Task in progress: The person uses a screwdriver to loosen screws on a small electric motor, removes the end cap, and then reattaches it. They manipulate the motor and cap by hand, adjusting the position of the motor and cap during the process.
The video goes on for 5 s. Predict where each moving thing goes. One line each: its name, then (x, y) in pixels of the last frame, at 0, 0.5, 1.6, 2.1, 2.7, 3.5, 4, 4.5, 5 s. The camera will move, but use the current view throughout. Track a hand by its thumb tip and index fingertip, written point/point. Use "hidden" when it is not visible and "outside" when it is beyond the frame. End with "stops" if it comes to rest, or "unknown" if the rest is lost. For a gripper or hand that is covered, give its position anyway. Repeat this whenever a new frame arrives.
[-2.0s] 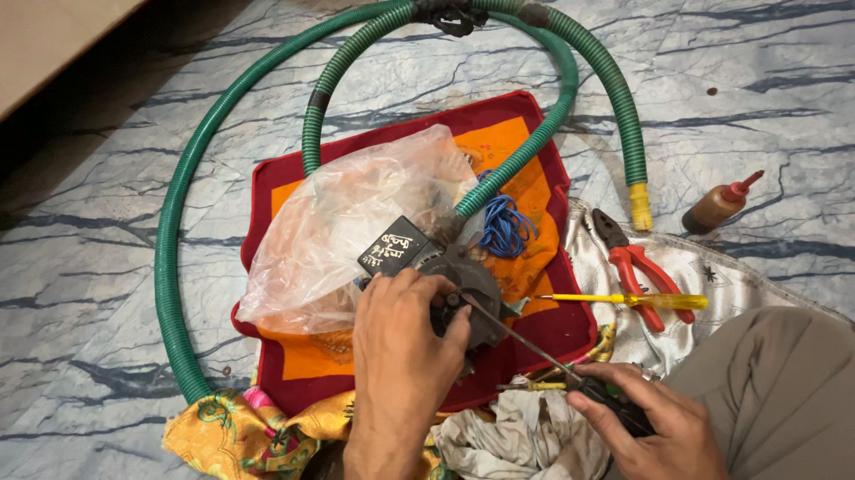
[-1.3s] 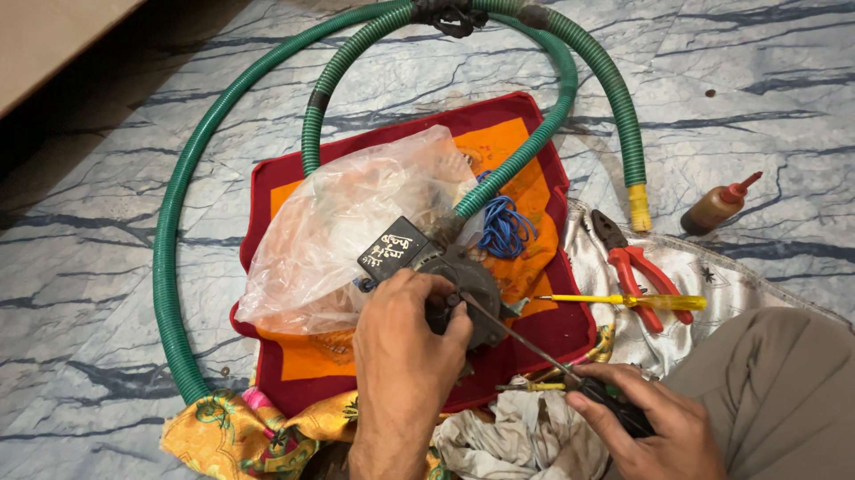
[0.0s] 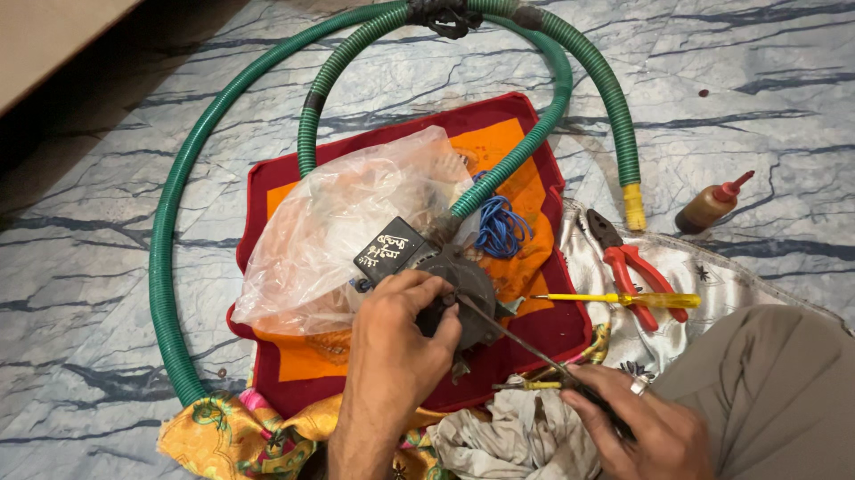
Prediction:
black-handled screwdriver: (564, 373) (565, 374) (561, 376) (555, 382) (561, 371) (563, 365) (561, 366) (557, 380) (550, 385)
right hand: (572, 397)/(581, 369) (577, 401)/(581, 371) (596, 376)/(578, 398) (587, 393)/(564, 403) (565, 394)/(564, 365) (574, 390)/(578, 364) (576, 388)/(564, 369) (581, 374)/(575, 409) (557, 408)/(555, 384)

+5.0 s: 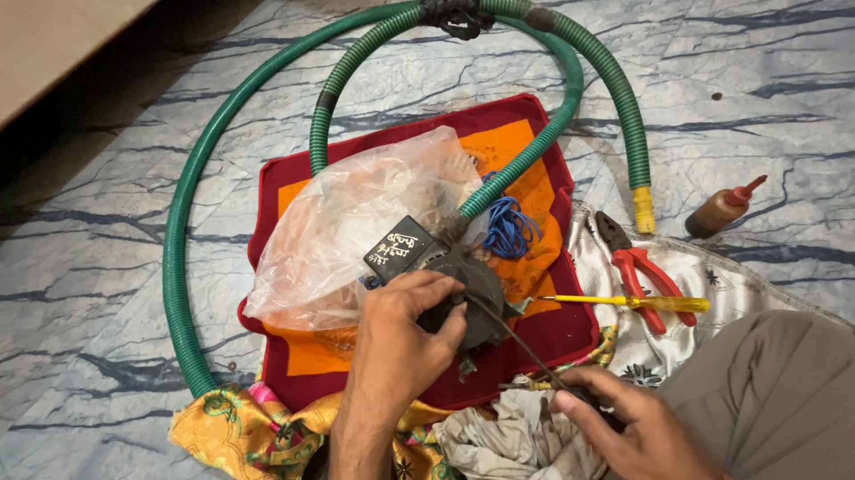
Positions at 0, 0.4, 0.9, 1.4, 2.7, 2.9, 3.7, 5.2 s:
black-handled screwdriver: (556, 381) (557, 373) (552, 379) (570, 385) (569, 384) (568, 384) (566, 376) (646, 305)
left hand: (459, 310)/(456, 283) (459, 309)/(458, 284) (460, 309)/(459, 283) (462, 308)/(455, 283) (463, 307)/(456, 282) (463, 306)/(456, 281) (460, 309)/(455, 286) (463, 362)/(407, 271)
right hand: (563, 404)/(562, 381) (572, 393)/(566, 379) (571, 382)/(562, 414) (580, 419)/(576, 384) (570, 411)/(578, 373) (569, 411)/(577, 372) (573, 406)/(580, 369) (597, 364)/(625, 338)

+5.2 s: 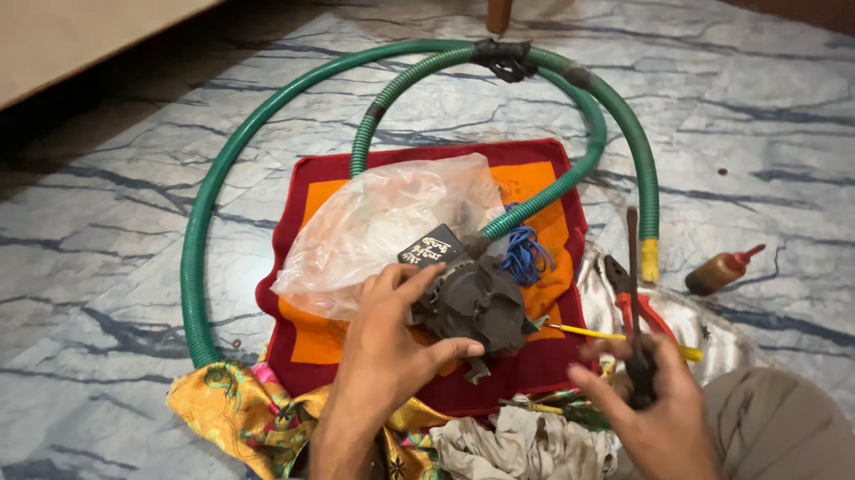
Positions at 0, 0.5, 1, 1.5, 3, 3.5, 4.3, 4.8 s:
black-handled screwdriver: (637, 333) (546, 272) (565, 272) (563, 276) (551, 275) (552, 275) (634, 289) (609, 301)
small dark electric pump motor: (465, 291) (451, 289) (448, 293) (447, 296) (448, 290) (448, 289) (458, 294) (458, 294)
left hand: (478, 353)/(439, 267) (479, 352)/(454, 300) (483, 352)/(446, 289) (448, 337)/(425, 332) (472, 322)/(463, 335) (474, 324)/(466, 339) (336, 274)/(343, 285) (383, 279)/(307, 238)
right hand: (588, 381)/(616, 361) (509, 304)/(539, 295) (510, 311)/(546, 305) (511, 316)/(547, 314) (507, 320)/(540, 312) (506, 317)/(537, 309) (626, 304)/(647, 299) (602, 311)/(632, 297)

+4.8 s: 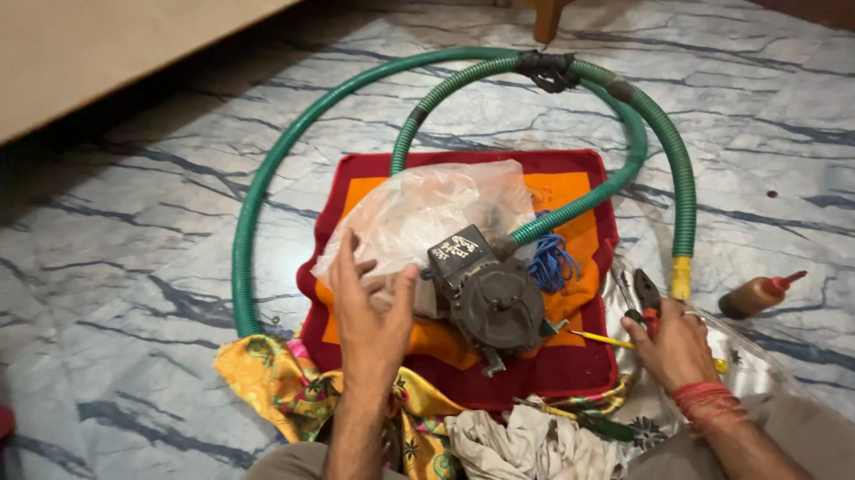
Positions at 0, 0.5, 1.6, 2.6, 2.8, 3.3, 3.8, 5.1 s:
small dark electric pump motor: (486, 292) (486, 292) (486, 292) (477, 274) (477, 273) (475, 281) (479, 282) (486, 284)
rusty slotted metal end cap: (255, 455) (255, 455) (255, 455) (255, 455) (255, 455) (255, 455) (255, 455) (353, 461)
left hand: (412, 270)/(347, 228) (318, 289)/(289, 268) (425, 344)/(413, 314) (470, 352)/(460, 303) (476, 365)/(460, 308) (493, 381)/(463, 314) (497, 375)/(456, 316) (326, 402)/(322, 391)
right hand: (625, 322)/(657, 312) (591, 328)/(620, 293) (558, 357)/(580, 311) (554, 313)/(554, 305) (560, 312)/(560, 313) (550, 300)/(554, 293) (548, 301)/(555, 297) (558, 304)/(564, 303)

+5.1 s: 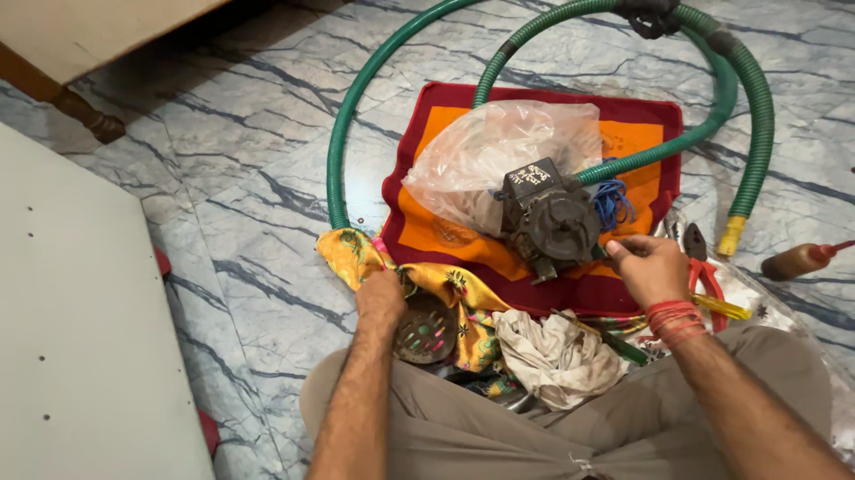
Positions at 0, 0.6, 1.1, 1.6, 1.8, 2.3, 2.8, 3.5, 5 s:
rusty slotted metal end cap: (423, 329) (432, 287) (546, 319) (606, 338) (626, 325) (628, 294) (625, 296) (642, 308) (562, 299)
left hand: (394, 297)/(391, 289) (395, 258)/(392, 251) (496, 308)/(483, 292) (561, 306)/(550, 292) (543, 271)/(549, 257) (559, 294)/(577, 297) (582, 310)/(585, 306) (611, 350)/(612, 336) (482, 297)/(555, 270)
right hand: (612, 245)/(618, 245) (603, 242)/(610, 243) (649, 318)/(576, 314) (679, 331)/(607, 308) (707, 327)/(636, 299) (591, 342)/(697, 261) (594, 356)/(708, 258) (641, 375)/(689, 255) (604, 393)/(663, 243)

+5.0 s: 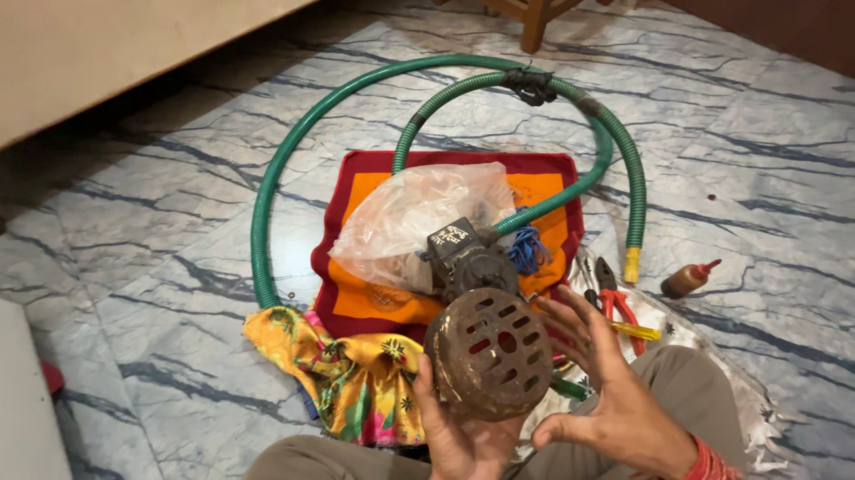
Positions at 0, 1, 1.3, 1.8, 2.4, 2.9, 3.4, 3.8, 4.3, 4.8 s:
rusty slotted metal end cap: (489, 353) (521, 351) (520, 347) (493, 351) (487, 347) (543, 362) (545, 369) (545, 376) (555, 365) (600, 329)
left hand: (414, 364)/(479, 325) (453, 355)/(490, 344) (444, 349)/(480, 326) (460, 369)/(459, 333) (461, 371)/(447, 335) (555, 441)/(507, 361) (524, 411)/(485, 333) (530, 419)/(479, 335) (519, 413)/(469, 331) (440, 386)/(414, 350)
right hand: (534, 445)/(563, 289) (513, 421)/(573, 296) (514, 416)/(577, 293) (514, 443)/(558, 306) (538, 403)/(561, 302) (558, 392)/(559, 322) (566, 428)/(563, 319) (573, 439)/(568, 324) (596, 394)/(555, 330) (671, 319)/(595, 295)

